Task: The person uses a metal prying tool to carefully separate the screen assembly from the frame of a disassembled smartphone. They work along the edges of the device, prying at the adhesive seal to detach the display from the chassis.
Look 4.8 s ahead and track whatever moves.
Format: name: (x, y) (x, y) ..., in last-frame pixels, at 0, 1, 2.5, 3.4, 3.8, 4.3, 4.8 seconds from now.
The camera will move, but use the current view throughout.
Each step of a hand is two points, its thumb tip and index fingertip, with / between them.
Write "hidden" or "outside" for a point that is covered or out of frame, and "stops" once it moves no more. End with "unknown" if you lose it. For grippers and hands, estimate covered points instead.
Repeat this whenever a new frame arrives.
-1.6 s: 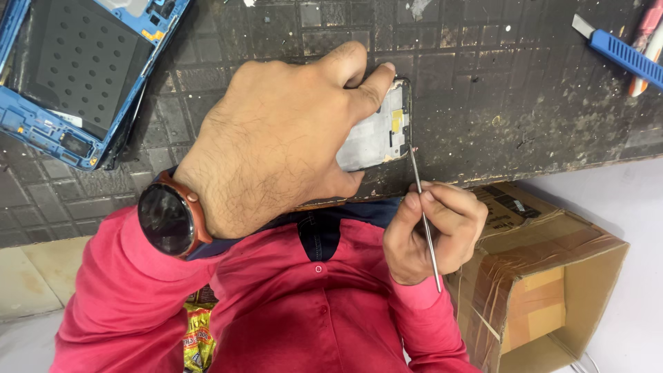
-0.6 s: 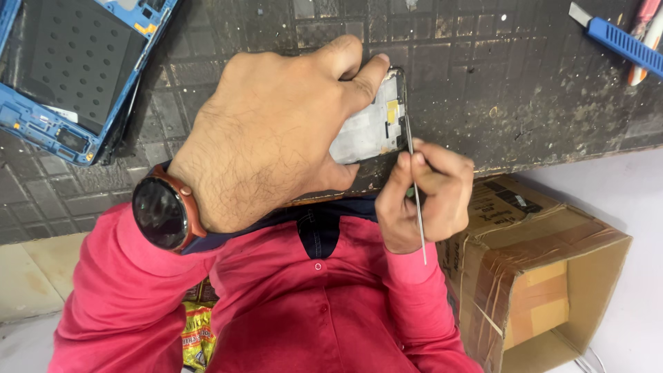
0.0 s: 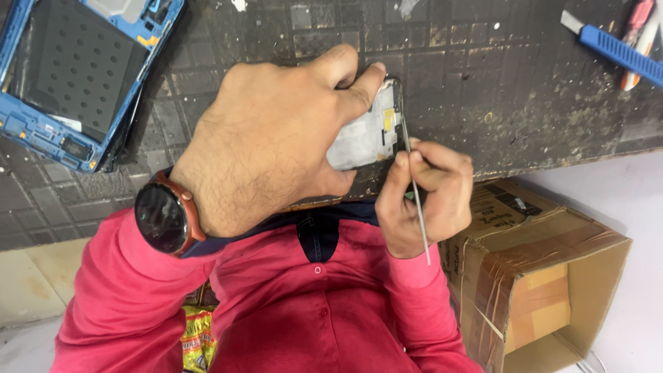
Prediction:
metal tweezers: (415, 189) (421, 194) (427, 185) (420, 168) (425, 167) (427, 156) (479, 137)
left hand: (343, 160)/(374, 73) (339, 166)/(373, 71) (335, 166)/(369, 72) (334, 169)/(367, 72) (332, 168)/(364, 68) (336, 170)/(365, 72) (344, 175)/(383, 80)
right hand: (405, 146)/(414, 165) (407, 141)/(416, 159) (406, 136)/(420, 153) (400, 116)/(412, 131) (399, 113)/(410, 132) (395, 99)/(410, 114) (426, 74)/(444, 89)

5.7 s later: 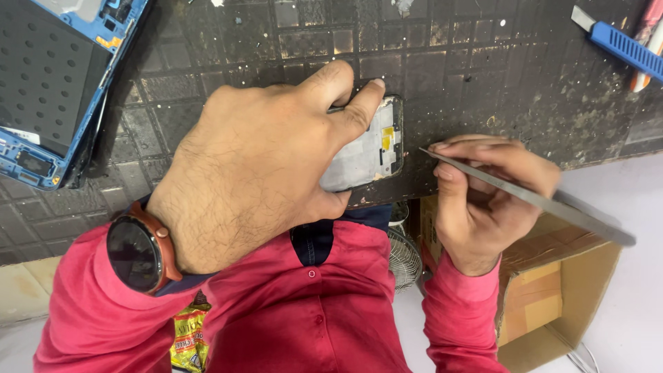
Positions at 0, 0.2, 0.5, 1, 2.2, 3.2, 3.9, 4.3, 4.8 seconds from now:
grey and black phone chassis: (323, 153) (321, 153) (319, 152) (321, 149) (314, 152) (315, 151) (311, 151) (320, 138) (321, 122)
metal tweezers: (523, 194) (528, 172) (508, 159) (499, 171) (497, 157) (499, 163) (529, 153) (542, 158) (542, 134)
left hand: (334, 193)/(374, 89) (336, 194)/(371, 90) (334, 194)/(368, 88) (338, 194)/(373, 84) (331, 180)/(365, 85) (328, 180)/(362, 86) (332, 179)/(362, 86) (349, 186)/(373, 78) (353, 109)/(324, 63)
right hand: (448, 159)/(485, 150) (448, 149)/(453, 143) (427, 137)/(434, 137) (422, 138)/(431, 138) (411, 140)/(419, 142) (412, 135)/(417, 139) (431, 139)/(435, 133) (477, 155)/(454, 130) (473, 138)/(474, 121)

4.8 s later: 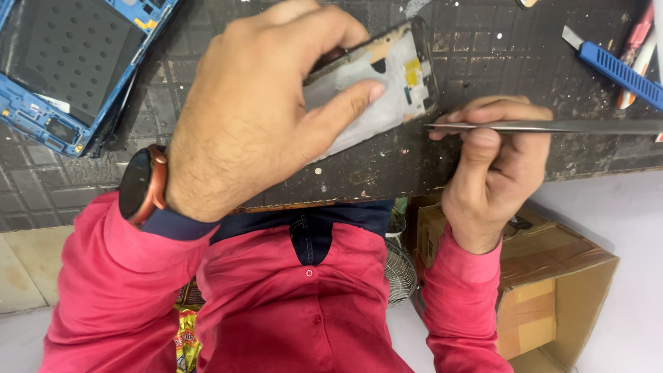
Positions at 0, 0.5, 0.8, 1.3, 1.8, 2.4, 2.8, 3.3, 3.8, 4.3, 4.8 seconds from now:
grey and black phone chassis: (347, 102) (341, 126) (342, 127) (345, 126) (346, 127) (350, 128) stops
metal tweezers: (544, 126) (529, 121) (534, 113) (536, 116) (533, 133) (532, 140) (523, 143) (525, 145) (518, 147) (515, 152) (511, 159)
left hand: (377, 91)/(355, 47) (368, 109)/(347, 85) (369, 112)/(350, 84) (372, 112)/(354, 84) (374, 110)/(357, 83) (378, 112)/(362, 81) (382, 109)/(363, 81) (381, 112)/(362, 81) (384, 113)/(365, 83) (378, 113)/(357, 87) (383, 114)/(360, 85)
right hand: (482, 127)/(481, 117) (479, 110)/(488, 113) (483, 106)/(482, 112) (484, 108)/(484, 113) (477, 121)/(479, 123) (478, 122)/(480, 124) (474, 122)/(475, 124) (476, 122)/(475, 127) (465, 125)/(461, 129) (464, 128)/(461, 129) (457, 128)/(459, 123)

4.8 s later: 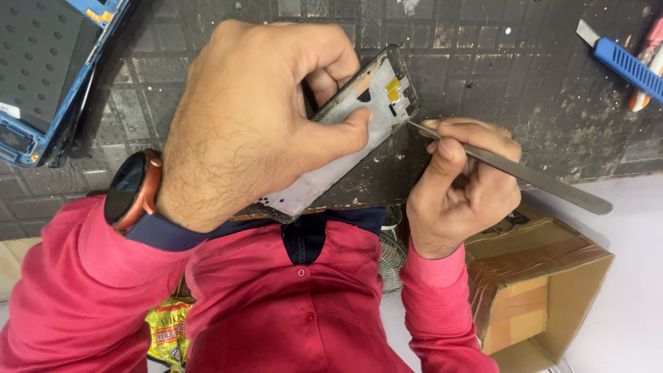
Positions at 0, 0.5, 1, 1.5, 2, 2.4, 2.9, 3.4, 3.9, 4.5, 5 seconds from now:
metal tweezers: (508, 166) (500, 151) (498, 150) (415, 207) (415, 202) (410, 206) (397, 211) (395, 218) (397, 205) (388, 227) (436, 212)
left hand: (370, 118)/(344, 86) (376, 116)/(351, 87) (357, 108)/(330, 88) (337, 86)/(313, 16) (335, 97)/(319, 28) (340, 86)/(324, 16) (343, 87)/(329, 15) (332, 99)/(321, 37) (343, 89)/(331, 15) (337, 96)/(326, 26) (338, 92)/(316, 14)
right hand: (450, 132)/(453, 125) (437, 129)/(433, 132) (433, 137)/(436, 133) (382, 164)/(408, 165) (379, 161)/(403, 160) (376, 163)/(402, 164) (368, 157)/(384, 160) (365, 161)/(383, 169) (369, 147)/(383, 156) (360, 155)/(373, 168) (412, 149)/(422, 142)

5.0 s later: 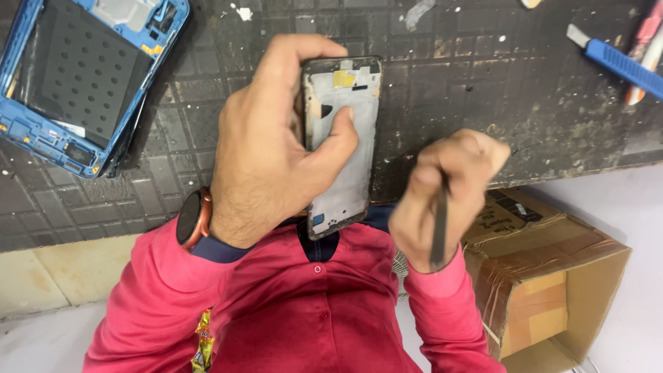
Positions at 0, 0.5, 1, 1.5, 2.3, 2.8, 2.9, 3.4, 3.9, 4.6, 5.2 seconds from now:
grey and black phone chassis: (341, 147) (343, 155) (346, 160) (344, 152) (339, 131) stops
metal tweezers: (441, 212) (400, 149) (380, 135) (496, 158) (492, 238) (408, 242) (401, 242) (400, 240) (403, 249) stops
left hand: (349, 108)/(329, 45) (354, 122)/(336, 51) (348, 122)/(337, 59) (350, 109)/(334, 57) (333, 84)/(313, 34) (333, 94)/(310, 40) (335, 87)/(316, 32) (332, 92)/(316, 39) (332, 98)/(313, 44) (331, 100)/(315, 50) (337, 93)/(315, 43)
right hand: (418, 155)/(426, 149) (382, 128)/(394, 135) (385, 132)/(396, 130) (481, 172)/(461, 172) (442, 204)/(467, 202) (385, 208)/(406, 216) (383, 209)/(403, 223) (382, 201)/(399, 216) (383, 211)/(401, 227) stops

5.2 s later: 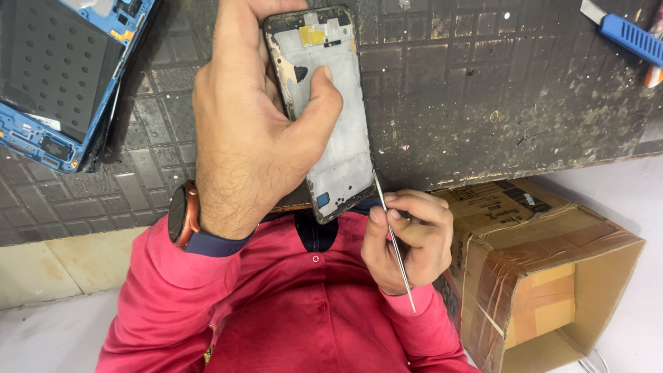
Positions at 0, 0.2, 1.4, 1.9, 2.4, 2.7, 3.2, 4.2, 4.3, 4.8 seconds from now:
grey and black phone chassis: (326, 115) (325, 114) (329, 119) (331, 122) (327, 118) (327, 122) (325, 117) (319, 103) stops
metal tweezers: (394, 239) (394, 239) (396, 233) (399, 230) (401, 225) (398, 230) (490, 239) (397, 220) stops
left hand: (318, 70)/(288, 13) (318, 71)/(288, 12) (320, 72)/(297, 7) (325, 82)/(301, 11) (324, 77)/(297, 10) (324, 78)/(296, 12) (316, 69)/(287, 4) (310, 55)/outside (312, 59)/outside (309, 61)/outside
right hand: (375, 200)/(395, 219) (376, 197)/(394, 218) (378, 183)/(389, 210) (379, 179)/(389, 204) (378, 170)/(388, 197) (374, 177)/(390, 198) (458, 218)/(471, 207) (385, 205)/(403, 206) stops

